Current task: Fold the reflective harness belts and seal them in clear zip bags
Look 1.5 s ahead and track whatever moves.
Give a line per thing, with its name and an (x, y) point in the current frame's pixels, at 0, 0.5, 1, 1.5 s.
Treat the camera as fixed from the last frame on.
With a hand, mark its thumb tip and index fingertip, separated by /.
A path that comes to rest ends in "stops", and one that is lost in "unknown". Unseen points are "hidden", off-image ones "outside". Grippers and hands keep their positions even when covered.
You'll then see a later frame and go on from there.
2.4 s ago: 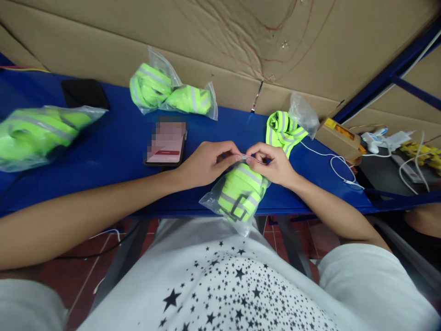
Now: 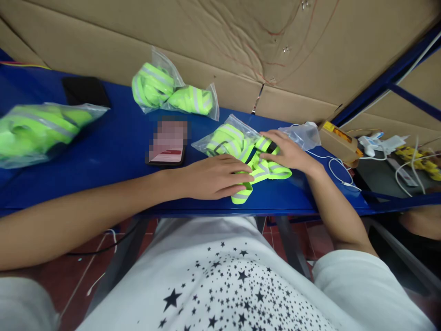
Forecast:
neon reflective harness belt with black buckle: (260, 164) (272, 166) (254, 180) (252, 184)
left hand: (243, 188)/(252, 182) (243, 165)/(256, 147) (243, 150)/(244, 139) (242, 141)/(239, 135)
right hand: (260, 156)/(258, 133) (281, 131)/(276, 141) (264, 168)/(255, 131) (255, 168)/(257, 158)

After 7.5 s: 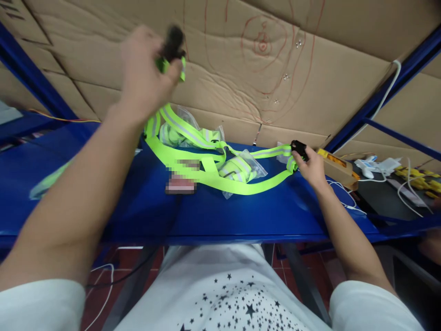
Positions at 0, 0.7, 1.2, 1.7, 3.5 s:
neon reflective harness belt with black buckle: (203, 152) (242, 165) (250, 132) (241, 133) (259, 164)
left hand: (204, 93)/(219, 70) (259, 148)/(272, 141) (283, 109)/(288, 40) (276, 96)/(276, 70) (274, 189)/(280, 172)
right hand: (291, 153)/(290, 146) (287, 163)/(281, 146) (292, 95)/(283, 80) (263, 103)/(261, 78) (276, 157)/(273, 139)

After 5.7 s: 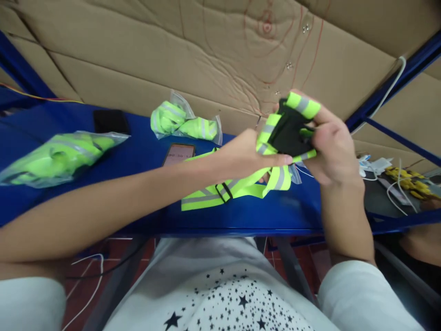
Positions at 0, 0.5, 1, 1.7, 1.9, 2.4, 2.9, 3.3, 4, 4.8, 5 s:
neon reflective harness belt with black buckle: (269, 152) (312, 181) (278, 158) (233, 191) (229, 190) (231, 187) (236, 181) (234, 174) (242, 176) (258, 162) (244, 179)
left hand: (298, 166)/(287, 160) (421, 100)/outside (300, 168)/(309, 166) (252, 179)/(254, 174) (250, 162)/(250, 167) (252, 180)/(251, 168) (237, 142)/(249, 156) (230, 173)/(241, 161) (235, 182)/(247, 161) (240, 172)/(250, 160) (248, 181)/(252, 169)

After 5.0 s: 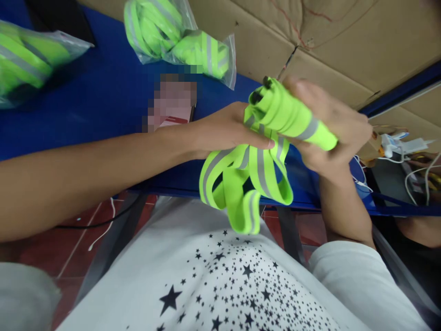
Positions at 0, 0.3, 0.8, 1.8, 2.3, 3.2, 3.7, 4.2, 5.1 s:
neon reflective harness belt with black buckle: (272, 138) (271, 136) (266, 97) (258, 124) (275, 114) (275, 115) (281, 111) (293, 113) (264, 126)
left hand: (275, 143)/(282, 126) (273, 137)/(282, 118) (279, 105)/(290, 79) (269, 143)/(279, 76) (272, 155)/(280, 131) (277, 150)/(283, 124) (282, 148)/(287, 133) (303, 90)/(303, 95) (262, 146)/(274, 84)
right hand: (288, 139)/(291, 90) (286, 132)/(282, 96) (290, 123)/(293, 83) (278, 119)/(272, 89) (286, 102)/(287, 86) (270, 120)/(287, 78) (272, 137)/(292, 91) unknown

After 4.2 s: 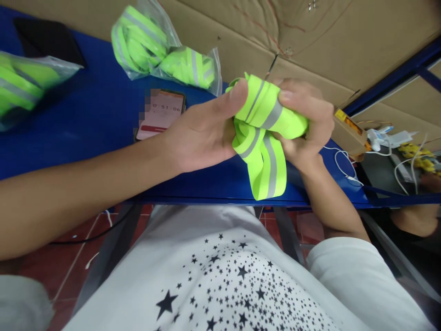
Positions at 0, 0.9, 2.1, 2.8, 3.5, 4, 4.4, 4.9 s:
neon reflective harness belt with black buckle: (265, 120) (247, 131) (227, 106) (239, 115) (208, 71) (236, 97) (240, 116) (231, 101)
clear zip bag: (312, 113) (312, 113) (312, 113) (312, 113) (247, 108) (265, 115) (262, 97) (258, 91)
left hand: (269, 99)/(273, 103) (245, 150)/(254, 93) (243, 100)/(241, 93) (251, 125)/(244, 95) (226, 70)/(192, 48) (242, 93)/(221, 71) (247, 117)/(236, 92) (239, 101)/(222, 81)

